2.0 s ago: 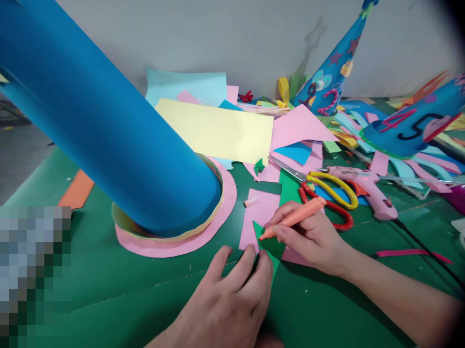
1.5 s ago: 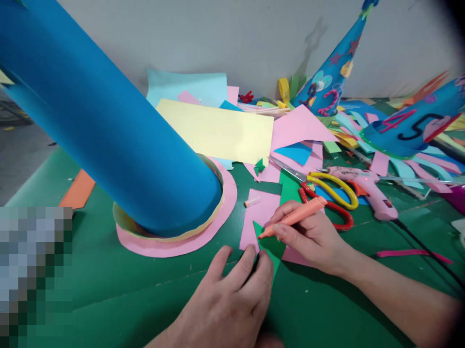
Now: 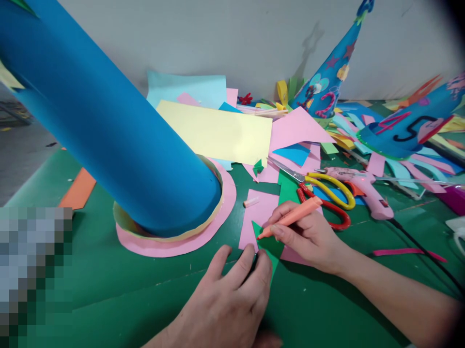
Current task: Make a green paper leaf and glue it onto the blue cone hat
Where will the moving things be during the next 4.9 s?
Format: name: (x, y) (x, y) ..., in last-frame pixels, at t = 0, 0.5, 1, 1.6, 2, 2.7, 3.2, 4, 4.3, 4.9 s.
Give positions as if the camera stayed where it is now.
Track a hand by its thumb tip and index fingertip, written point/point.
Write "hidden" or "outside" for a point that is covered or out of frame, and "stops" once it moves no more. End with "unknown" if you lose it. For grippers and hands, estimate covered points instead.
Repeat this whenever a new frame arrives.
left hand: (284, 335)/(272, 269) (287, 334)/(271, 271) (292, 330)/(270, 270) (288, 330)/(270, 271) (290, 331)/(270, 271) (288, 322)/(272, 270) (284, 328)/(272, 267) (280, 327)/(272, 269) (276, 314)/(272, 266) (265, 300)/(272, 262)
right hand: (274, 229)/(264, 236) (273, 228)/(264, 233) (276, 224)/(267, 231) (275, 230)/(266, 236) (274, 230)/(263, 234) (274, 227)/(271, 232) (275, 226)/(275, 231) (276, 228)/(279, 232) stops

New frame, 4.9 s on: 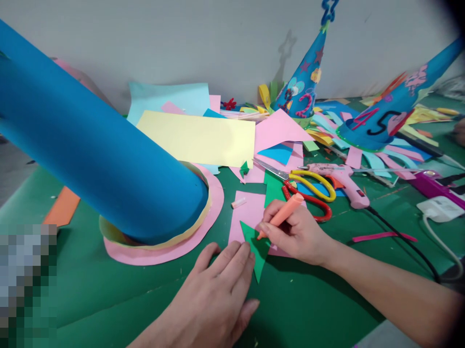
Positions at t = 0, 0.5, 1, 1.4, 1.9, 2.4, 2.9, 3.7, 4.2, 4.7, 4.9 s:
orange marker pen: (280, 217) (282, 219) (282, 223) (282, 229) (280, 233) (279, 237) (278, 239) (277, 244) (316, 194) (327, 205) (310, 219)
left hand: (253, 295)/(260, 260) (248, 286)/(259, 259) (233, 284)/(256, 258) (230, 283)/(255, 259) (236, 276)/(258, 259) (237, 274)/(257, 259) (236, 275)/(257, 261) (238, 274)/(257, 262) (235, 275)/(259, 259) (235, 281)/(256, 258) (236, 282)/(255, 260)
right hand: (261, 227)/(266, 233) (261, 231)/(268, 237) (262, 237)/(269, 244) (262, 243)/(272, 247) (262, 248)/(269, 252) (260, 253)/(267, 256) (259, 257)/(266, 259) (260, 260)/(267, 264) (297, 190)/(295, 194) (290, 201)/(279, 191) (280, 219)/(270, 206)

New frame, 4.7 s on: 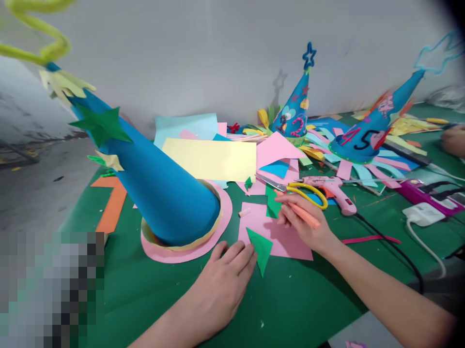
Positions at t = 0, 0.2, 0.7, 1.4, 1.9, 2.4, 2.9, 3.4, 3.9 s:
orange marker pen: (299, 211) (291, 220) (297, 221) (283, 238) (284, 240) (309, 255) (279, 213) (269, 214) (264, 214)
green paper triangle: (261, 248) (261, 247) (261, 248) (260, 248) (258, 247) (258, 261) (248, 248) (243, 244) (238, 242)
left hand: (244, 274)/(261, 257) (245, 275)/(260, 258) (245, 275)/(260, 257) (247, 278)/(259, 256) (249, 275)/(258, 260) (257, 263)/(249, 281) (250, 250)/(244, 262) (242, 249)/(240, 264) (237, 245)/(234, 256)
right hand: (285, 209)/(276, 202) (278, 224)/(270, 213) (283, 219)/(276, 210) (273, 240)/(264, 227) (272, 245)/(266, 227) (281, 247)/(274, 224) (279, 210)/(264, 202) (269, 208)/(254, 205) (306, 197)/(300, 189)

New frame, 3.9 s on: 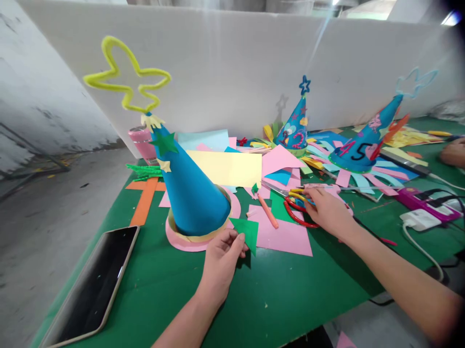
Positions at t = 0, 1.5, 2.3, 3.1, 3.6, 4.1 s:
green paper triangle: (246, 232) (255, 220) (238, 197) (250, 185) stops
scissors with red and yellow handles: (292, 196) (292, 205) (301, 243) (285, 238) (283, 236) hidden
left hand: (245, 234)/(243, 243) (258, 223)/(252, 241) (249, 204)/(241, 222) (260, 190)/(256, 206) stops
right hand: (306, 200)/(301, 194) (269, 228)/(276, 217) (292, 251)/(281, 255) (281, 246)/(268, 254) (278, 241)/(268, 251) unknown

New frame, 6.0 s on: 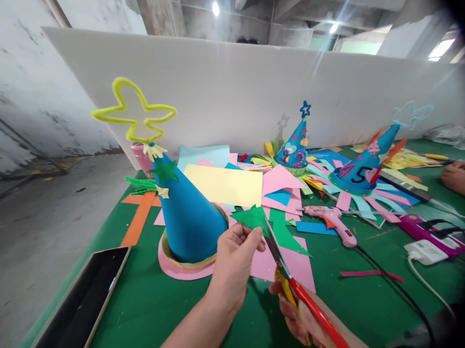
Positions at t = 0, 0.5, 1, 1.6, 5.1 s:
green paper triangle: (253, 219) (254, 220) (254, 220) (255, 222) (260, 230)
left hand: (262, 227)/(258, 242) (265, 227)/(259, 243) (264, 228)/(259, 244) (265, 230)/(261, 247) (271, 237)/(268, 254)
right hand: (288, 280)/(278, 297) (289, 296)/(277, 303) (292, 310)/(276, 306) (289, 301)/(269, 307) (300, 305)/(278, 318)

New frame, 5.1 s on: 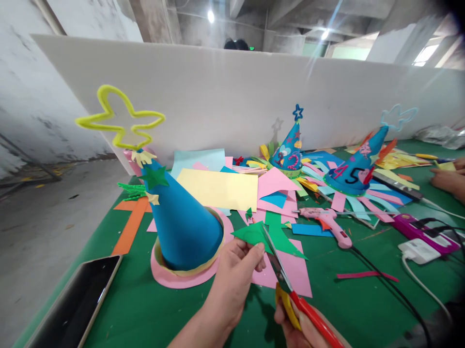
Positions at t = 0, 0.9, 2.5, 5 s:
green paper triangle: (254, 235) (254, 238) (257, 241) (260, 250)
left hand: (265, 242)/(261, 260) (267, 246)/(259, 259) (267, 241)/(262, 256) (265, 247)/(251, 266)
right hand: (295, 312)/(274, 326) (299, 313)/(284, 329) (298, 317)/(280, 333) unknown

